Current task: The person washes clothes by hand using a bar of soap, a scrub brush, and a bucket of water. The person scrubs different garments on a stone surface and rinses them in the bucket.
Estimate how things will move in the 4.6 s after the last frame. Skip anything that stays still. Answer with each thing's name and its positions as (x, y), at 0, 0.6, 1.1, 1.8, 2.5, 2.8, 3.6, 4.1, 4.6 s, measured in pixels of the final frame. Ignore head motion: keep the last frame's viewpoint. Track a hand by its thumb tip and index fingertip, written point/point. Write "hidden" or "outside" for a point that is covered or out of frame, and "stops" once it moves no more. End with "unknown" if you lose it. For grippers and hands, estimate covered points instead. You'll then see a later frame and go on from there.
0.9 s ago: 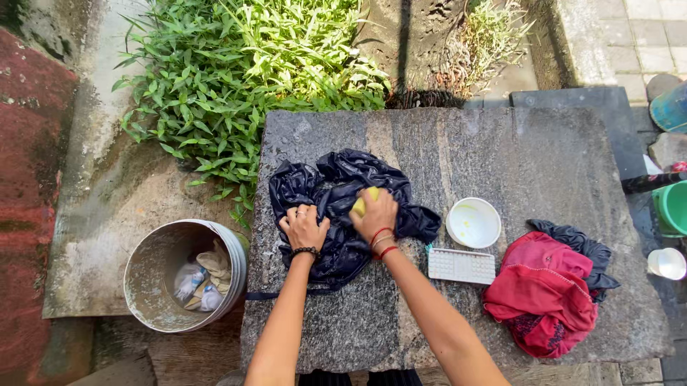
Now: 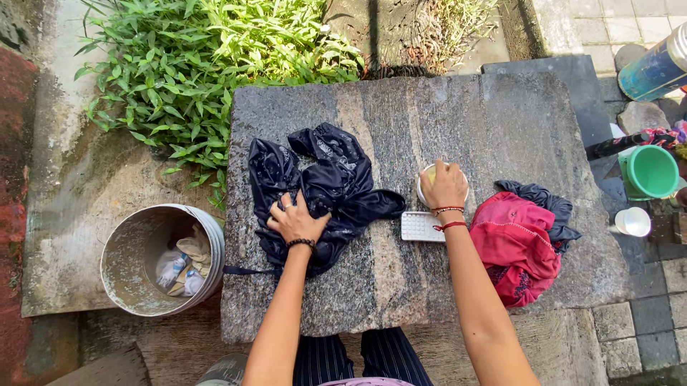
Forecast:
dark navy garment: (320, 195) (309, 195) (314, 205) (518, 182) (475, 207) (527, 198) (527, 198) hidden hidden
yellow soap bar: (429, 178) (443, 196) (443, 196) (443, 196) (443, 196) (443, 196) hidden hidden hidden
small bluish-white cloth: (173, 269) (173, 269) (173, 269) (173, 269) (173, 269) (173, 269) (173, 269) (222, 274) (225, 281)
left hand: (330, 214)/(299, 193) (277, 206)/(282, 194) (305, 246)/(267, 234) (484, 244)/(462, 199) (501, 243)/(501, 213) (400, 244)/(386, 211) (182, 314)/(177, 308) (210, 299)/(198, 289) (212, 297)/(193, 285)
right hand: (421, 173)/(436, 163) (303, 239)/(313, 208) (306, 219)/(312, 189) (520, 265)/(544, 232) (508, 254)/(544, 226) (417, 269)/(431, 237) (214, 297)/(214, 285) (242, 280)/(233, 271) (223, 280)/(227, 276)

